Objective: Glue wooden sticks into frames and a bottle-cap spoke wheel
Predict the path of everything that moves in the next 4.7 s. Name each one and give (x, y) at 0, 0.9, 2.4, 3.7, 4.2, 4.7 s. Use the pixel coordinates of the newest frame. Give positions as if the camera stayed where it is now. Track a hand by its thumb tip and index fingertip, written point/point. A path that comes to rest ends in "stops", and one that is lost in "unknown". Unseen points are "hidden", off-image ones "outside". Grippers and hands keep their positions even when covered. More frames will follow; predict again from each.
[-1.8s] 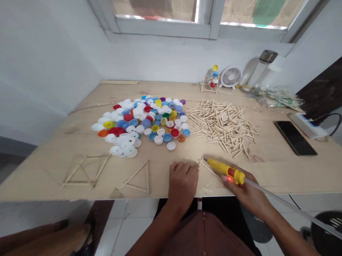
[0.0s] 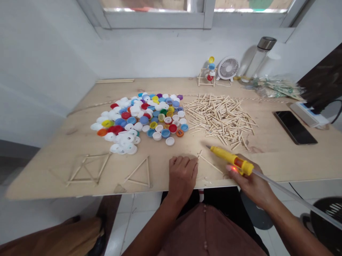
yellow hot glue gun: (235, 161) (277, 146) (278, 153) stops
right hand: (228, 166)/(229, 168) (279, 155)/(277, 145) (211, 160)/(213, 163) (214, 164)/(206, 158) stops

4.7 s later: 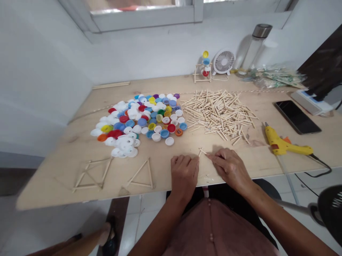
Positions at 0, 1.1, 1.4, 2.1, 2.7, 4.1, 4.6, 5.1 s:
left hand: (196, 162)/(199, 162) (182, 175)/(189, 171) (185, 177)/(191, 179) (184, 177)/(188, 175) (185, 171)/(189, 170) (190, 179)/(196, 174) (189, 179)/(195, 173) (197, 172)/(200, 175)
right hand: (214, 160)/(206, 157) (232, 166)/(227, 162) (228, 171)/(224, 171) (238, 136)/(234, 136) (213, 111)/(216, 112) (221, 168)/(219, 169) (231, 166)/(227, 166) (229, 166)/(225, 167)

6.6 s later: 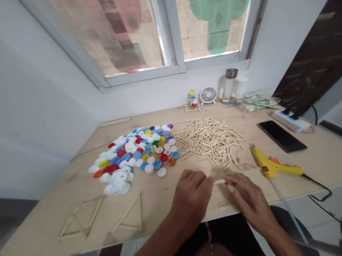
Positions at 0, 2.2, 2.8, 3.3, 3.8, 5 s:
short wooden stick: (215, 183) (147, 229) (182, 210) (178, 211) (188, 210) (185, 215)
left hand: (209, 179)/(213, 183) (144, 236)/(156, 241) (182, 216)/(185, 215) (174, 215)/(182, 215) (187, 206)/(187, 210) (181, 210)/(189, 205)

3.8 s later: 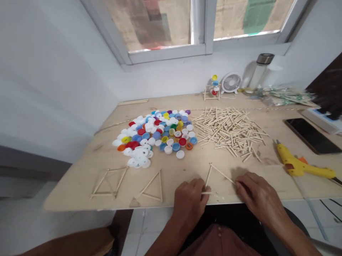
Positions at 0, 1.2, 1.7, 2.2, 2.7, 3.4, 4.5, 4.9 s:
yellow hot glue gun: (296, 164) (296, 164) (296, 164) (289, 161) (286, 191) (237, 208) (235, 204) (236, 203)
short wooden stick: (205, 193) (202, 196) (201, 196) (201, 195) (200, 184) (209, 172) stops
left hand: (204, 189)/(203, 193) (199, 191)/(205, 189) (199, 190)/(205, 187) (198, 190)/(205, 188) (199, 183)/(206, 181) (212, 175)/(207, 177) stops
right hand: (237, 185)/(236, 186) (237, 188)/(233, 188) (273, 178)/(267, 174) (297, 168)/(289, 155) (276, 198)/(271, 188) (233, 214)/(234, 216) (231, 211)/(236, 214) (232, 209)/(237, 213)

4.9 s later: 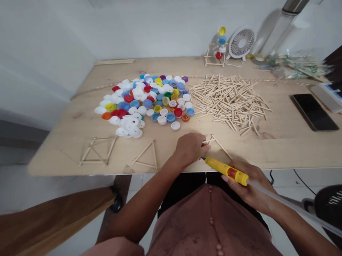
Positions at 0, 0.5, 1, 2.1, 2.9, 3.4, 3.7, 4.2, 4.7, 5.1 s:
yellow hot glue gun: (230, 171) (240, 172) (271, 174) (268, 173) (269, 173) (267, 173) (282, 175) (297, 174) (291, 133) (295, 128)
short wooden stick: (206, 142) (205, 142) (204, 141) (204, 142) (204, 141) (204, 142) (204, 142) (199, 139) (198, 153) (197, 158)
left hand: (208, 146)/(203, 148) (207, 146)/(202, 148) (206, 146)/(200, 149) (206, 146)/(200, 150) (207, 147)/(200, 150) (206, 146)/(200, 150) (206, 146)/(200, 150) (207, 142)/(200, 149) (203, 155)/(200, 160) (203, 160)/(203, 163)
right hand: (225, 176)/(229, 179) (235, 177)/(236, 178) (261, 179)/(266, 183) (259, 178)/(262, 179) (260, 178)/(264, 181) (260, 179)/(266, 183) (269, 180)/(272, 183) (280, 171)/(275, 164) (296, 136)/(296, 134) (286, 133)/(297, 131)

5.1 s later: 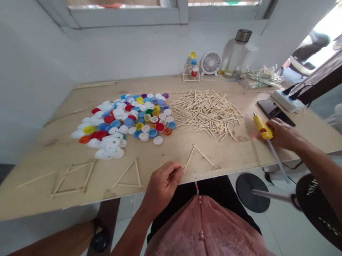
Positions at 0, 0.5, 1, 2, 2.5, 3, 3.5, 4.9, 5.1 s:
yellow hot glue gun: (263, 128) (257, 129) (256, 132) stops
short wooden stick: (178, 170) (182, 173) (201, 182) (194, 178) (194, 169) (193, 168) (194, 169) (203, 165) (202, 165)
left hand: (183, 172)/(185, 174) (184, 173)/(188, 173) (200, 182)/(205, 182) (189, 183)/(193, 178) (178, 173)/(182, 171) (180, 172)/(184, 172) (180, 171)/(184, 173) (200, 166)/(201, 169) (200, 166)/(201, 169)
right hand: (257, 134)/(265, 131) (261, 138)/(259, 131) (238, 174)/(232, 165) (212, 179)/(208, 178) (208, 169)/(204, 166) (206, 169)/(202, 166) (205, 169)/(202, 167) (217, 170)/(214, 167) (216, 170)/(214, 167)

